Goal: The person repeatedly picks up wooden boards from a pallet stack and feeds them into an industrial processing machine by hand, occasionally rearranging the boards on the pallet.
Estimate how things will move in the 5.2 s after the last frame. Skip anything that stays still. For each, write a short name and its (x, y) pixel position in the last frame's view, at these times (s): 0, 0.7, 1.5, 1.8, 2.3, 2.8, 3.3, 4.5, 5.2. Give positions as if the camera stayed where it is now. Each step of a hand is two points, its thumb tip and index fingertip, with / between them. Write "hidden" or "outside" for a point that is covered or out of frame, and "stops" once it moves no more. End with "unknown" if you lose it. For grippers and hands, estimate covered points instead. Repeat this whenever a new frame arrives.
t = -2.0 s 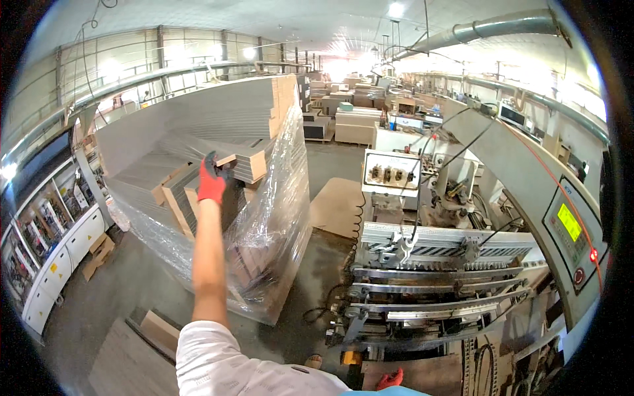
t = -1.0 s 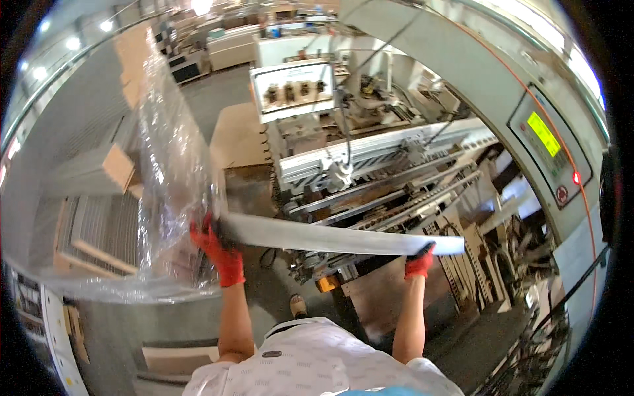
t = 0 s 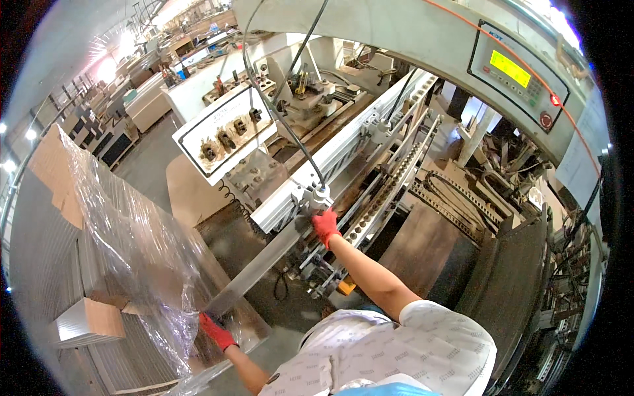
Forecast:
long narrow gray wooden board: (304, 220) (302, 226) (301, 225) (302, 225) (304, 224) (303, 221) (304, 218) (479, 301) hidden
left hand: (211, 316)/(202, 311) (210, 313)/(204, 308) (232, 306)/(215, 294) (230, 306)/(216, 295) (230, 308)/(217, 295) (230, 306)/(216, 293) (236, 318)/(223, 306) (379, 346)/(379, 319) (236, 299)/(199, 303)
right hand: (314, 216)/(328, 200) (334, 206)/(329, 200) (350, 221)/(349, 215) (350, 220)/(350, 216) (350, 222)/(350, 216) (347, 222)/(347, 215) (308, 258)/(307, 254) (463, 317)/(474, 317) (413, 311)/(420, 301)

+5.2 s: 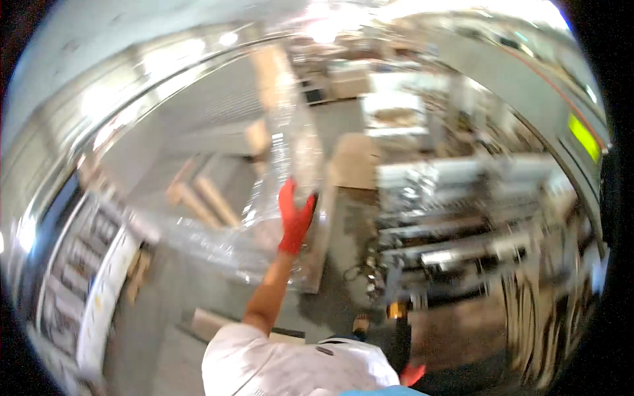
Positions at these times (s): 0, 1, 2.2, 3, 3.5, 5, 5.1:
long narrow gray wooden board: (223, 130) (226, 157) (397, 213) (400, 214) (389, 216) (399, 216) (403, 216)
left hand: (318, 198)/(296, 181) (260, 189)/(255, 168) (292, 230)/(286, 225) (293, 231)/(287, 226) (307, 235)/(298, 220) (316, 230)/(315, 217) (317, 232)/(316, 218)
right hand: (416, 366)/(428, 364) (388, 290)/(395, 275) (427, 212)/(439, 213) (433, 220)/(441, 215) (430, 236)/(435, 226) stops

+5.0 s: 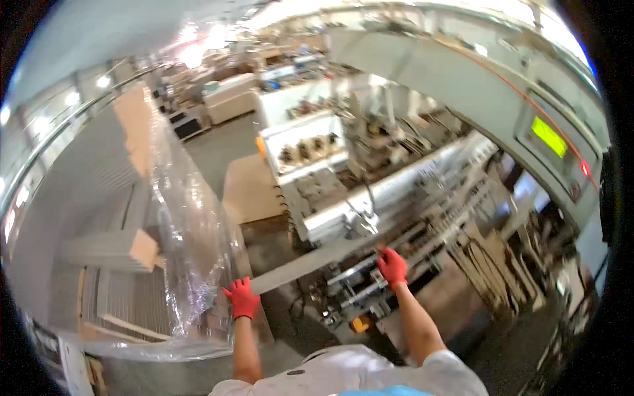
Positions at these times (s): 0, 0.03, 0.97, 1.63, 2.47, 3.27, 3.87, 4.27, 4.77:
long narrow gray wooden board: (342, 248) (346, 247) (426, 288) (481, 360) hidden hidden hidden hidden hidden
long narrow gray wooden board: hidden hidden hidden hidden (117, 235) (89, 277) (301, 314) (356, 253) (350, 242)
left hand: (257, 292)/(250, 279) (259, 293)/(252, 279) (347, 344)/(344, 321) (392, 374)/(406, 353) (320, 289)/(300, 273) (149, 277)/(129, 267) (229, 330)/(219, 313) (220, 313)/(212, 311) (234, 297)/(224, 294)
right hand: (383, 259)/(385, 250) (382, 259)/(385, 248) (401, 289)/(394, 290) (459, 373)/(472, 375) (417, 352)/(423, 346) (391, 324)/(390, 319) (389, 282)/(380, 284) (380, 239)/(385, 238) (375, 241)/(379, 234)

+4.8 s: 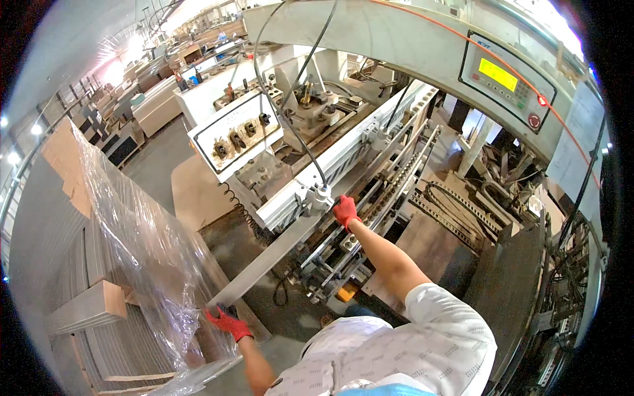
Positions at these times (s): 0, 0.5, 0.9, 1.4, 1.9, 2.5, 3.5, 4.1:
long narrow gray wooden board: (310, 220) (308, 223) (307, 226) (307, 226) (304, 225) (301, 224) (417, 252) (484, 298)
left hand: (215, 309)/(204, 309) (218, 308)/(205, 308) (231, 303)/(208, 296) (233, 304)/(221, 290) (231, 303)/(219, 289) (258, 279)/(243, 262) (358, 320)/(348, 300) (391, 332)/(392, 314)
right hand: (335, 211)/(337, 203) (340, 208)/(343, 200) (349, 222)/(349, 211) (347, 223)/(348, 218) (346, 221)/(346, 217) (341, 224)/(341, 220) (424, 241)/(417, 244) (465, 315)/(477, 312)

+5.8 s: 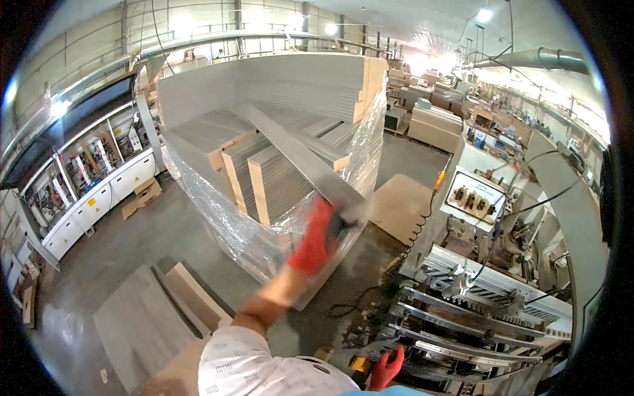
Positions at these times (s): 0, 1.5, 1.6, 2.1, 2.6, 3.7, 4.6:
long narrow gray wooden board: (298, 155) (416, 303) (418, 305) (418, 309) (419, 307) (418, 301) (426, 317)
left hand: (329, 231)/(333, 203) (316, 250)/(315, 245) (320, 251)/(318, 245) (324, 256)/(321, 248) (337, 270)/(344, 251) (333, 265)/(343, 249) (323, 297)/(335, 281)
right hand: (384, 355)/(398, 347) (443, 313)/(451, 313) (444, 314)/(452, 314) (444, 317)/(451, 316) (433, 329)/(441, 323) (433, 326)/(440, 322) (380, 321)/(380, 319)

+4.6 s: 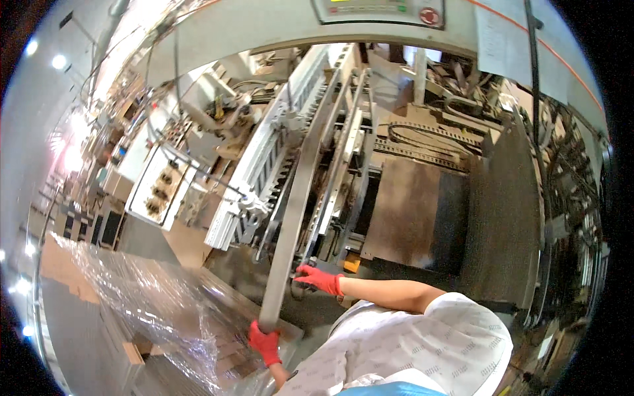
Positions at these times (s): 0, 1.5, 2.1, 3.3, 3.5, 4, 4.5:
long narrow gray wooden board: (294, 213) (482, 230) hidden hidden hidden hidden hidden
long narrow gray wooden board: hidden hidden (115, 392) (266, 289) (279, 244) (263, 229) (267, 225)
left hand: (275, 330)/(257, 322) (364, 304)/(357, 290) (134, 358)/(124, 384) outside/(193, 388) (217, 370)/(215, 355) (230, 342)/(223, 338) (229, 334)/(224, 332)
right hand: (294, 277)/(294, 273) (459, 259)/(469, 253) (373, 261)/(367, 253) (300, 220)/(297, 221) (296, 197)/(303, 194) (283, 208)/(286, 195) (293, 202)/(292, 189)

